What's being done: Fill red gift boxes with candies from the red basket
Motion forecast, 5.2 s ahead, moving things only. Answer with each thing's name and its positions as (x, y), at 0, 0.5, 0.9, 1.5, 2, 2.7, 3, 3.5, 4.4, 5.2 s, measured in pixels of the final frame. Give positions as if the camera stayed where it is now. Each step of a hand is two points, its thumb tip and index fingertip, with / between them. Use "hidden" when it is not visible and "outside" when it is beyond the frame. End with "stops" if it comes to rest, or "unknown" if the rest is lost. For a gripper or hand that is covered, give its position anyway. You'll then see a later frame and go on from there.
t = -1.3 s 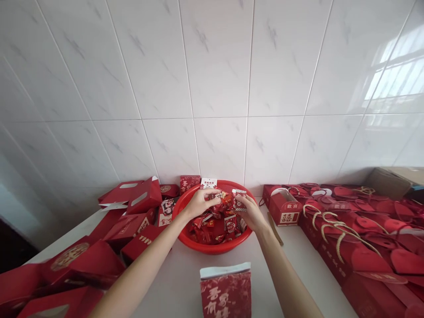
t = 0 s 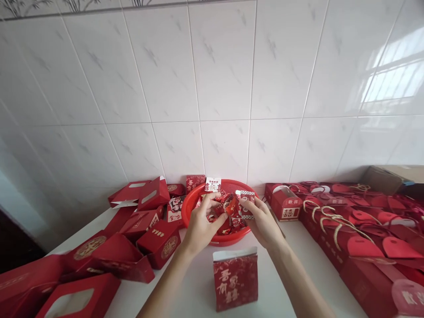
bunch of red and white wrapped candies: (242, 205) (252, 207) (269, 207) (258, 221) (258, 229) (248, 237) (248, 231) (247, 234) (248, 229) hidden
left hand: (226, 212)/(222, 197) (228, 215)/(226, 204) (233, 253)/(237, 262) (236, 248)/(237, 248) (239, 271)/(237, 245) (242, 276)/(239, 246) (242, 276)/(239, 248) (244, 278)/(243, 249) (241, 277)/(240, 246) (239, 274)/(239, 245)
right hand: (239, 197)/(237, 198) (248, 198)/(246, 197) (263, 201)/(261, 200) (253, 224)/(248, 220) (256, 237)/(248, 232) (245, 246)/(242, 243) (244, 244)/(240, 242) (245, 245)/(235, 244) (241, 237)/(239, 241) (249, 236)/(245, 231)

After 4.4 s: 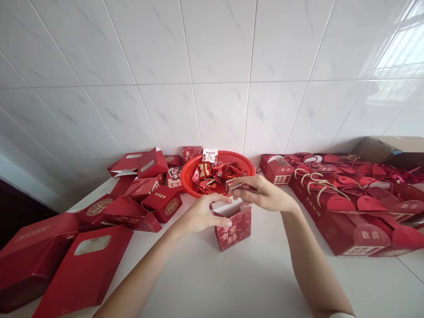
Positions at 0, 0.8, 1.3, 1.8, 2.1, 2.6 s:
red floral gift box with Chinese characters: (233, 225) (233, 224) (227, 196) (232, 201) stops
left hand: (232, 224)/(233, 203) (231, 222)/(232, 203) (217, 176)/(213, 161) (219, 177)/(218, 176) (221, 181)/(222, 173) (221, 175)/(220, 182)
right hand: (233, 193)/(231, 197) (240, 193)/(238, 190) (234, 183)/(227, 180) (243, 167)/(235, 179) (238, 171)/(244, 183) (238, 174)/(239, 184)

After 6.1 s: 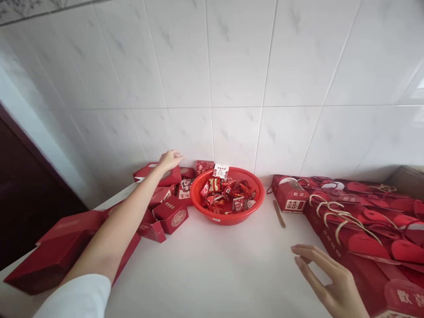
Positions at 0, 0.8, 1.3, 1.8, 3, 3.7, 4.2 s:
plain red gift box with window: (169, 174) (211, 174) (242, 173) (273, 245) (237, 245) stops
right hand: (297, 257)/(291, 253) (279, 256)/(274, 256) (281, 252)/(274, 242) (307, 242)/(294, 245) (247, 195)/(247, 206) (247, 180)/(246, 179) (244, 185)/(242, 185)

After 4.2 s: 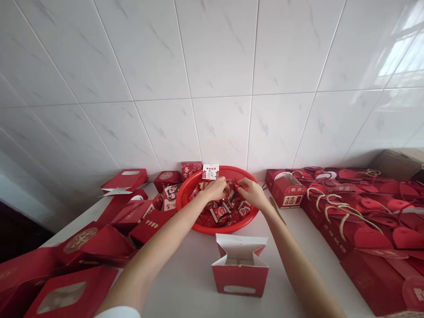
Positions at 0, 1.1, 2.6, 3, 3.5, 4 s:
left hand: (223, 194)/(228, 197) (230, 206)/(234, 205) (242, 187)/(241, 187) (235, 211)/(240, 208) (231, 227)/(240, 230) (226, 190)/(235, 191)
right hand: (240, 188)/(237, 187) (241, 185)/(239, 189) (242, 181)/(241, 175) (245, 179)/(242, 175) (242, 180)/(240, 177) (243, 178)/(243, 175)

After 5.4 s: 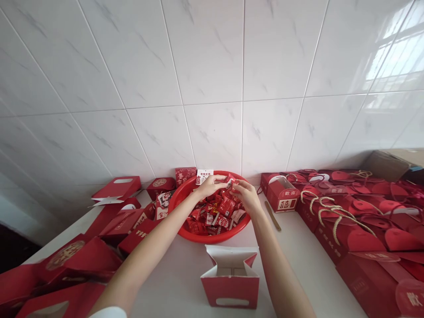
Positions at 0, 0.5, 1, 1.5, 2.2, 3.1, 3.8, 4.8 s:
bunch of red wrapped candies: (233, 183) (242, 184) (242, 186) (242, 187) (241, 186) (239, 187) (235, 184) (241, 186)
left hand: (232, 186)/(233, 181) (223, 195)/(221, 197) (203, 226)/(203, 219) (212, 196)/(208, 198) (213, 236)/(212, 224) (220, 194)/(221, 187) (227, 189)/(227, 190) (210, 201)/(217, 185)
right hand: (232, 184)/(233, 183) (244, 178)/(245, 182) (241, 179)/(243, 182) (240, 179)/(241, 182) (238, 180)/(240, 182) (238, 180)/(238, 182) (235, 181)/(237, 183) (241, 180)/(242, 183)

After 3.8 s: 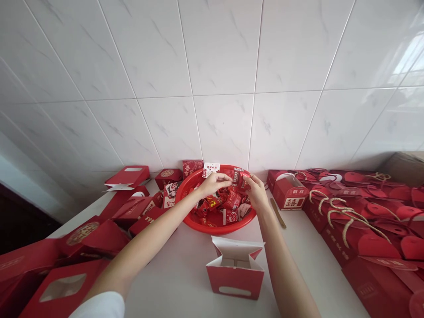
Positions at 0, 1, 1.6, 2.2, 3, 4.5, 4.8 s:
bunch of red wrapped candies: (242, 178) (248, 181) (247, 181) (247, 180) (249, 180) (246, 241) (243, 236)
left hand: (234, 183)/(233, 184) (215, 193)/(223, 178) (223, 227)/(230, 223) (223, 189)/(228, 172) (236, 189)/(232, 162) (233, 266)/(237, 223) (233, 266)/(238, 227)
right hand: (242, 175)/(244, 177) (248, 174)/(249, 177) (247, 175)/(248, 178) (248, 175)/(248, 176) (249, 176)/(249, 178) (235, 248)/(230, 252) (233, 244)/(229, 241)

